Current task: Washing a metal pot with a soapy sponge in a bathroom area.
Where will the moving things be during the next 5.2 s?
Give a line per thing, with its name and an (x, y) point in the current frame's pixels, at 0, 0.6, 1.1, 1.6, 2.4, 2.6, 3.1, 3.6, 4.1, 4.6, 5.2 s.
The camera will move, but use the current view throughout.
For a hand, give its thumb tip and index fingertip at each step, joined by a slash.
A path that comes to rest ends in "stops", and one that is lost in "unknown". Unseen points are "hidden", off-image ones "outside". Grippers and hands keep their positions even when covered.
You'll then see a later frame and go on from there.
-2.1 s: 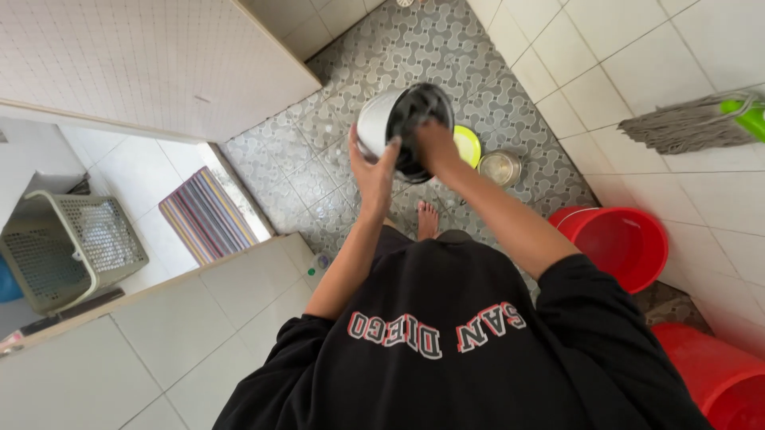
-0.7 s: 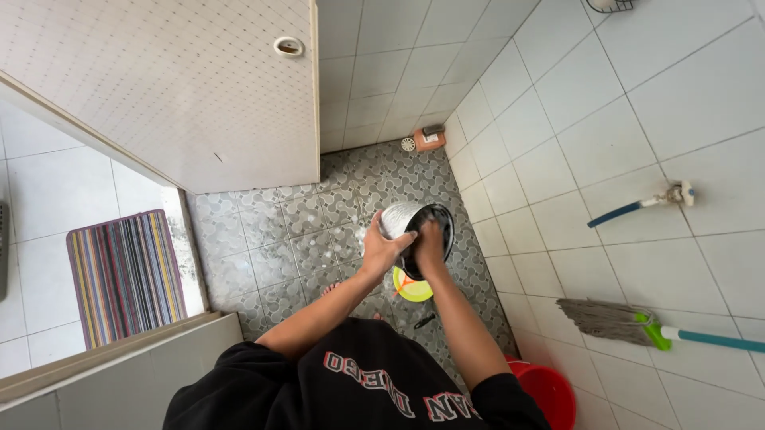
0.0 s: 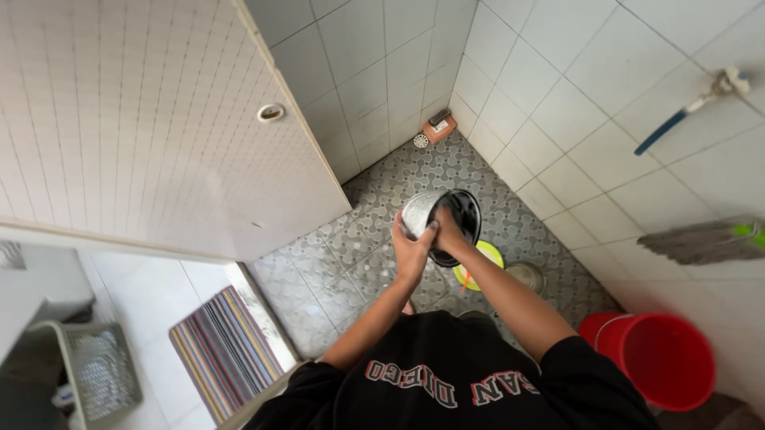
metal pot with black interior: (441, 225) (458, 227) (505, 247) (541, 254) (525, 237) (533, 222) (513, 227) (520, 239) (512, 233) (524, 233) (525, 233)
left hand: (434, 224)/(401, 209) (447, 224)/(420, 207) (501, 245)/(462, 226) (537, 258)/(503, 226) (541, 252)/(486, 233) (550, 247)/(488, 224) (519, 238)/(470, 225) (531, 252)/(481, 230) (519, 245)/(468, 228) (538, 255)/(479, 227) (537, 251)/(480, 228)
right hand: (420, 227)/(421, 210) (459, 237)/(460, 238) (465, 261)/(471, 260) (499, 246)/(506, 229) (513, 249)/(496, 240) (529, 208)/(515, 202) (507, 233)/(510, 234) (503, 242)/(502, 220) (498, 249)/(496, 245) (506, 228)/(502, 214) (508, 256)/(507, 242)

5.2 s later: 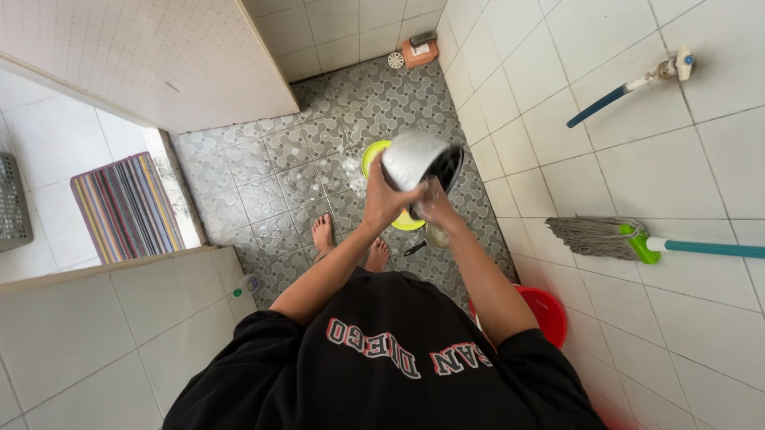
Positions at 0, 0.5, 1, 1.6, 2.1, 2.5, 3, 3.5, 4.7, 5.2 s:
metal pot with black interior: (422, 168) (426, 176) (409, 159) (402, 149) (409, 157) (399, 168) (418, 165) (411, 178) (397, 180) (410, 193)
soapy green sponge: hidden hidden hidden (431, 175) (415, 192) (388, 187) (406, 147) (425, 178) (419, 191) (424, 182)
left hand: (425, 188)/(382, 151) (428, 190)/(384, 156) (407, 170)/(371, 138) (416, 197)/(369, 145) (392, 179)/(370, 142) (379, 162)/(359, 134) (400, 178)/(389, 148) (393, 183)/(391, 149) (381, 174)/(380, 150) (392, 171)/(391, 160)
right hand: (416, 192)/(420, 179) (419, 195)/(426, 178) (421, 191)/(415, 184) (443, 149)/(419, 150) (397, 192)/(409, 191) (387, 193)/(379, 178) (412, 154)/(417, 137) (420, 184)/(415, 176) (418, 205)/(412, 197) (383, 199)/(376, 195)

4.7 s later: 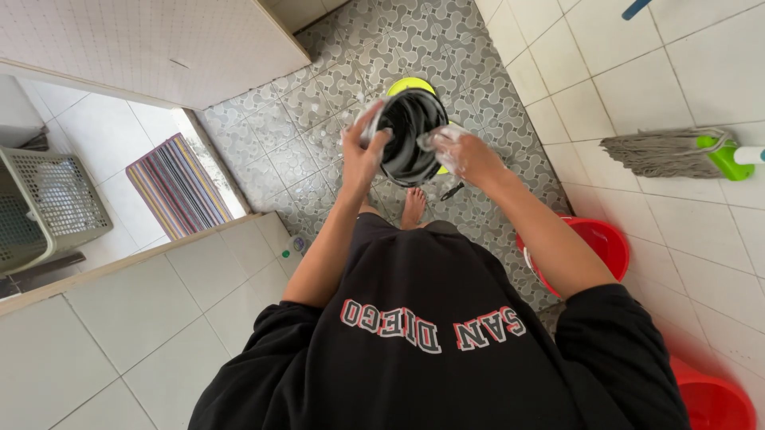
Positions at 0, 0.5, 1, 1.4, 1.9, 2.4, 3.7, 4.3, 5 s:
metal pot with black interior: (406, 136) (425, 148) (425, 136) (435, 159) (419, 146) (417, 145) (417, 148) (404, 132) (416, 135)
soapy green sponge: (435, 142) (440, 132) (444, 120) (434, 134) (422, 149) (411, 163) hidden (398, 144) (424, 112)
left hand: (388, 132)/(384, 104) (401, 126)/(399, 112) (419, 133)/(409, 107) (423, 140)/(417, 121) (398, 128)/(394, 113) (394, 126)/(389, 112) (402, 136)/(395, 119) (381, 111)/(379, 100) (399, 123)/(392, 103)
right hand: (436, 159)/(428, 150) (398, 155)/(390, 151) (447, 117)/(455, 113) (434, 154)/(430, 144) (417, 149)/(416, 148) (406, 165)/(402, 143) (381, 169)/(376, 155) (405, 145)/(405, 138) (412, 125)/(407, 118)

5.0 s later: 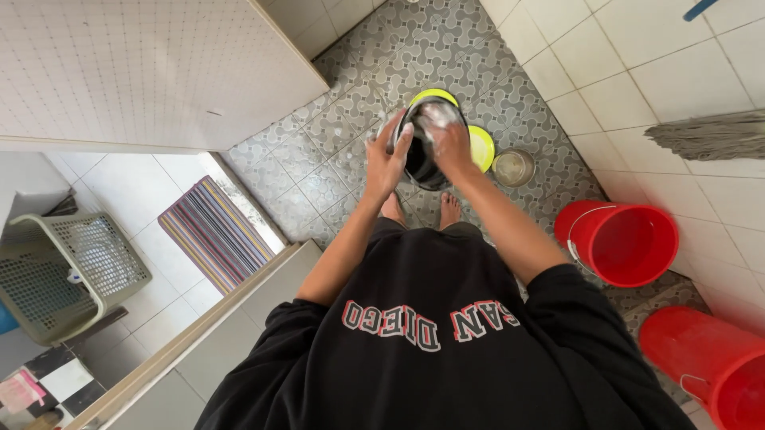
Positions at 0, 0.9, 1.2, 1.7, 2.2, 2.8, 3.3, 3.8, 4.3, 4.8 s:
metal pot with black interior: (429, 142) (417, 139) (420, 112) (448, 168) (426, 127) (418, 149) (388, 114) (427, 159) (402, 96) (439, 115)
soapy green sponge: (435, 117) (418, 169) (476, 104) (444, 110) (454, 110) (419, 86) (466, 132) (432, 103) (465, 133) (505, 125)
left hand: (411, 133)/(403, 113) (394, 117)/(393, 105) (385, 124)/(385, 104) (421, 145)/(422, 124) (411, 124)/(402, 111) (423, 139)/(409, 102) (381, 120)/(377, 100) (394, 131)/(409, 113) (372, 112)/(368, 98) (421, 141)/(403, 105)
right hand: (425, 132)/(419, 126) (419, 171)/(415, 168) (475, 120)/(471, 97) (461, 114)/(450, 104) (451, 134)/(443, 95) (456, 98)/(427, 99) (464, 163)/(465, 115) (444, 115)/(432, 94) (487, 150)/(466, 133) (521, 111)/(499, 101)

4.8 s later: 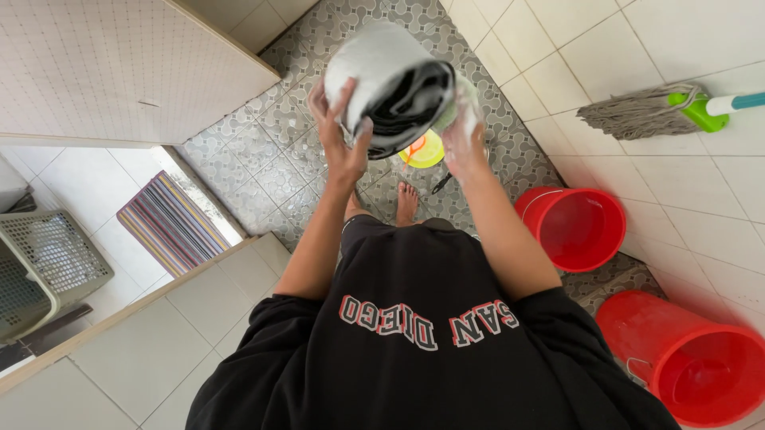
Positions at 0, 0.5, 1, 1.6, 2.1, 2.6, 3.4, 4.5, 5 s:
metal pot with black interior: (388, 91) (406, 111) (416, 120) (414, 114) (417, 121) (416, 121) (358, 82) (312, 70) (300, 74)
soapy green sponge: (458, 103) (434, 95) (411, 100) (412, 121) (412, 110) (413, 97) hidden hidden (337, 108)
left hand: (373, 119)/(352, 82) (411, 117)/(394, 86) (394, 107)/(385, 84) (400, 108)/(391, 84) (397, 108)/(389, 87) (406, 116)/(393, 92) (346, 77)/(330, 59) (297, 66)/(279, 52) (282, 70)/(266, 61)
right hand: (471, 87)/(451, 79) (447, 95)/(430, 89) (406, 105)/(410, 91) (419, 130)/(416, 120) (402, 132)/(407, 126) (403, 118)/(402, 115) (373, 84)/(370, 85) (342, 97)/(334, 81) (345, 112)/(336, 107)

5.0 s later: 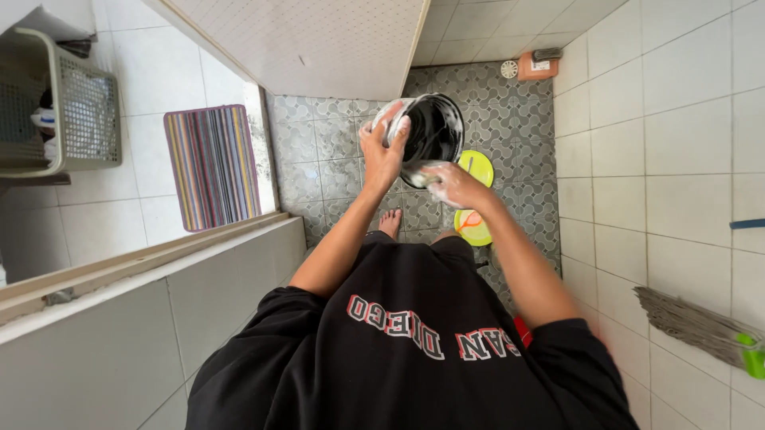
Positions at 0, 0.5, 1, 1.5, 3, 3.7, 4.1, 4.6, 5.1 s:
metal pot with black interior: (420, 137) (421, 149) (467, 156) (478, 165) (459, 139) (451, 149) (447, 146) (428, 144) (422, 138)
left hand: (409, 125)/(399, 107) (406, 134)/(401, 114) (449, 140)/(446, 120) (462, 142)/(459, 124) (446, 152)/(434, 117) (426, 154)/(416, 125) (430, 158)/(419, 128) (415, 152)/(400, 126) (398, 148)/(384, 126)
right hand: (426, 183)/(419, 172) (429, 193)/(419, 180) (442, 174)/(436, 158) (448, 174)/(446, 157) (446, 128)/(444, 130) (431, 145)/(429, 141) (441, 131)/(439, 130) (426, 158)/(421, 147) (409, 170)/(405, 164)

